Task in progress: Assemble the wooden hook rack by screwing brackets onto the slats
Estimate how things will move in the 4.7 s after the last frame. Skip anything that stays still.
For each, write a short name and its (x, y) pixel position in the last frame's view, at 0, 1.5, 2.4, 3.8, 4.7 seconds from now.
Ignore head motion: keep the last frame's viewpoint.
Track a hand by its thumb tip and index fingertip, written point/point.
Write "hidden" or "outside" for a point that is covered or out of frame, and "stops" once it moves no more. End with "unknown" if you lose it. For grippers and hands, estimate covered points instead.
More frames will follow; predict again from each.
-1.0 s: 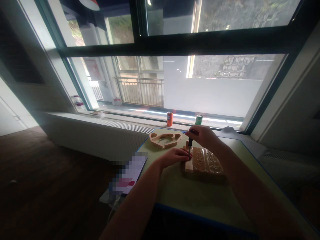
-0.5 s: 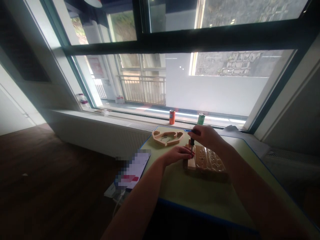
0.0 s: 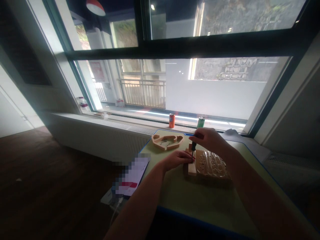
right hand: (192, 138)/(195, 138) (192, 138)/(194, 138) (190, 139)/(189, 136) (190, 140)/(186, 138) (190, 141)/(190, 138)

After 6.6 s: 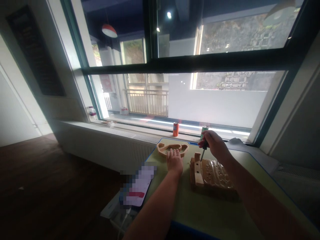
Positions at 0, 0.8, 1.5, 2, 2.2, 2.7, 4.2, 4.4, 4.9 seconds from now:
black-handled screwdriver: (205, 147) (218, 147) (214, 150) (213, 155) (214, 157) (212, 157) (239, 162) (238, 162) (235, 164)
wooden hook bracket: (183, 151) (187, 145) (211, 165) (216, 172) (211, 173) stops
left hand: (181, 157)/(179, 149) (183, 155)/(186, 148) (210, 179)/(212, 163) (201, 162)/(202, 164) (200, 162)/(201, 159) (198, 162)/(201, 159) (181, 157)/(180, 153) (179, 153)/(175, 148) (180, 155)/(178, 154)
right hand: (206, 134)/(203, 134) (211, 135)/(207, 135) (211, 155)/(210, 153) (208, 159)/(207, 159) (207, 160)/(207, 161) (206, 160)/(209, 162) (236, 154)/(233, 151) (236, 156)/(233, 153) (232, 157)/(229, 153)

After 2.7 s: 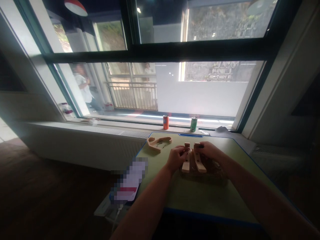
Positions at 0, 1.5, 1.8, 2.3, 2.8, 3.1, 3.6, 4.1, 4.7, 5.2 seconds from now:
black-handled screwdriver: (200, 146) (224, 148) (223, 148) (220, 150) (221, 150) (222, 150) (222, 151) (222, 151) (221, 151) (220, 147)
small metal screw: hidden hidden hidden hidden hidden (170, 131) (197, 147) (196, 152) (199, 151) (196, 151)
left hand: (187, 152)/(190, 149) (171, 150)/(170, 145) (169, 145)/(165, 141) (170, 147)/(169, 146) (172, 144)/(173, 143) (173, 134)/(174, 130) (197, 149)/(197, 148) (196, 153)/(198, 151) (199, 152)/(201, 151) (197, 153)/(198, 150)
right hand: (195, 150)/(197, 151) (221, 141)/(218, 138) (221, 143)/(218, 140) (218, 144)/(215, 141) (218, 144)/(215, 141) stops

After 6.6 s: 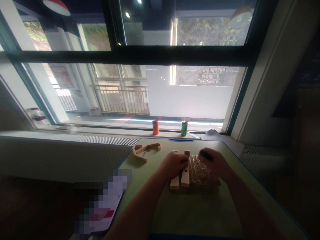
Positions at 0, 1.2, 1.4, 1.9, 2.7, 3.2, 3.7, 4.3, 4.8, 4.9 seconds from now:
black-handled screwdriver: (206, 156) (202, 158) (196, 138) (192, 145) stops
right hand: (199, 159)/(199, 158) (200, 163)/(193, 159) (196, 147)/(192, 143) (191, 151)/(190, 150) (189, 153)/(187, 151) (189, 152)/(189, 151) (187, 152)/(186, 151) (188, 152)/(188, 150) stops

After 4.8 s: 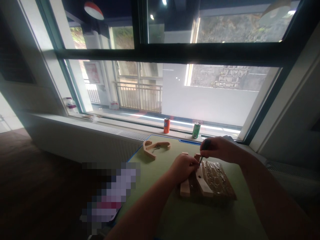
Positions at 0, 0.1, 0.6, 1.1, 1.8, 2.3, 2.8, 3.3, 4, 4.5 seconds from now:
black-handled screwdriver: (205, 147) (205, 147) (204, 146) (207, 154) (206, 155) (209, 155) (223, 151) (218, 153) (217, 150) (213, 149)
left hand: (198, 166)/(200, 165) (198, 167)/(200, 165) (198, 166)/(200, 166) (197, 168)/(201, 167) (199, 176)/(202, 170) (198, 175)/(202, 168) (200, 172)/(203, 170) stops
right hand: (204, 154)/(202, 153) (204, 154)/(203, 153) (203, 152)/(197, 137) (208, 147)/(206, 145) (205, 153)/(210, 154) (206, 155)/(209, 153) (223, 142)/(222, 144) (214, 153)/(213, 155) (214, 148)/(212, 152) (210, 148)/(209, 153)

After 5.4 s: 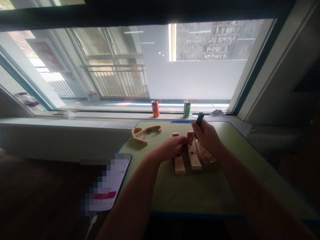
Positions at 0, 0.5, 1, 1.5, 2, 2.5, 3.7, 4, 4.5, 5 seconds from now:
black-handled screwdriver: (198, 125) (197, 124) (212, 121) (198, 139) (197, 138) (197, 138) (193, 136) (192, 136) (193, 137) (202, 124)
wooden hook bracket: (193, 155) (196, 155) (197, 155) (202, 157) (201, 156) (198, 158) (196, 157) stops
left hand: (184, 146)/(191, 144) (190, 152)/(193, 144) (192, 152)/(196, 143) (185, 148)/(192, 147) (185, 145)/(192, 144) (184, 146)/(195, 146) stops
right hand: (194, 124)/(195, 129) (194, 124)/(195, 130) (205, 126)/(205, 126) (195, 143)/(197, 145) (194, 142)/(193, 144) (194, 142)/(191, 142) (190, 141)/(188, 142) (189, 141)/(186, 141) (189, 141)/(187, 142) (200, 126)/(196, 128)

